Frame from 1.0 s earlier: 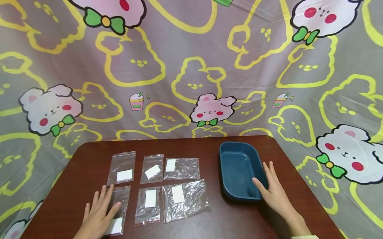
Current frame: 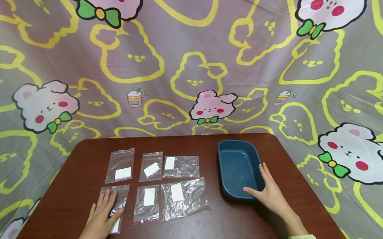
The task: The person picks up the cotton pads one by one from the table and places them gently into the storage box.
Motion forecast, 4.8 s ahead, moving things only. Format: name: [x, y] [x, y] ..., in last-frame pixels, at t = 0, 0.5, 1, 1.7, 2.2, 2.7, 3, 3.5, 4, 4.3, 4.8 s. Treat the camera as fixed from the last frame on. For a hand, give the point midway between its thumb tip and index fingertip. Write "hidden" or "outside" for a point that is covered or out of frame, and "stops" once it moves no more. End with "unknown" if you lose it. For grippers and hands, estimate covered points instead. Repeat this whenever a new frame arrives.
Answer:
clear zip bag with white cotton pad: [117, 207] [117, 206] [116, 206] [115, 202] [120, 189] [134, 182] [143, 179] [159, 174] [172, 171] [180, 169] [192, 167]
left hand: [119, 200] [116, 200] [114, 200] [113, 196] [120, 184] [136, 176] [143, 174] [159, 169] [173, 165] [180, 163] [193, 162]

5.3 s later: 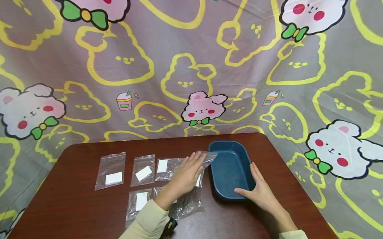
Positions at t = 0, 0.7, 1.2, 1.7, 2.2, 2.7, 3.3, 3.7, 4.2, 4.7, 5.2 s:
clear zip bag with white cotton pad: [202, 167] [227, 163] [237, 162] [236, 164] [233, 170] [225, 172] stops
left hand: [204, 161] [228, 157] [237, 156] [236, 157] [235, 160] [224, 161] [189, 159] [162, 159] [130, 162] [118, 164] [117, 166]

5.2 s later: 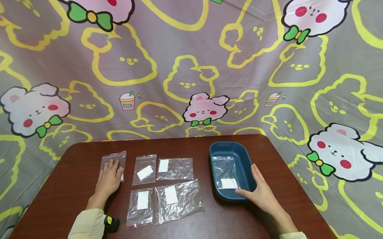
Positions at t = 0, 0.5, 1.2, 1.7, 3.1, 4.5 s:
clear zip bag with white cotton pad: [113, 168] [112, 168] [113, 167] [112, 166] [135, 159] [184, 154]
left hand: [119, 165] [118, 165] [116, 166] [115, 165] [136, 157] [188, 153]

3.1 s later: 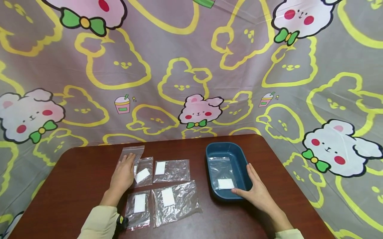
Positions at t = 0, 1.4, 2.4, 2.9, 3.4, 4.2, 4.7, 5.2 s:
clear zip bag with white cotton pad: [131, 161] [180, 155] [221, 159] [228, 162] [232, 164] [231, 172] stops
left hand: [132, 160] [184, 154] [223, 161] [232, 164] [235, 166] [237, 168] [233, 169] [216, 167]

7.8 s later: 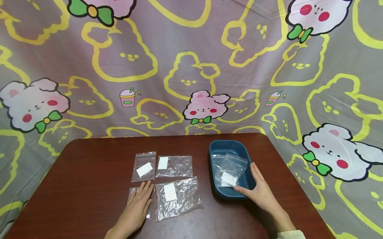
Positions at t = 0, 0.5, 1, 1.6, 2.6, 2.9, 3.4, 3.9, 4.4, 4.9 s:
clear zip bag with white cotton pad: [139, 204] [138, 202] [138, 201] [137, 199] [127, 169] [125, 165] [130, 163] [143, 160] [162, 159] [186, 161]
left hand: [152, 193] [147, 194] [146, 193] [143, 190] [131, 159] [128, 154] [134, 152] [147, 150] [167, 151] [193, 155]

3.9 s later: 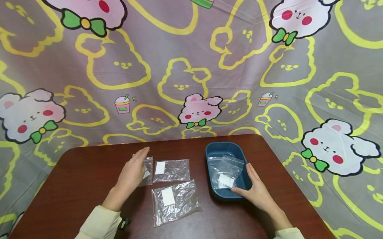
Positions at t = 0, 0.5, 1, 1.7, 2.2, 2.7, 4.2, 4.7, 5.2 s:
clear zip bag with white cotton pad: [140, 165] [159, 164] [182, 164] [214, 162] [231, 164] [234, 164] [230, 167] [229, 171] [229, 171]
left hand: [144, 155] [163, 155] [189, 158] [222, 157] [242, 162] [246, 166] [242, 174] [225, 163] [197, 153]

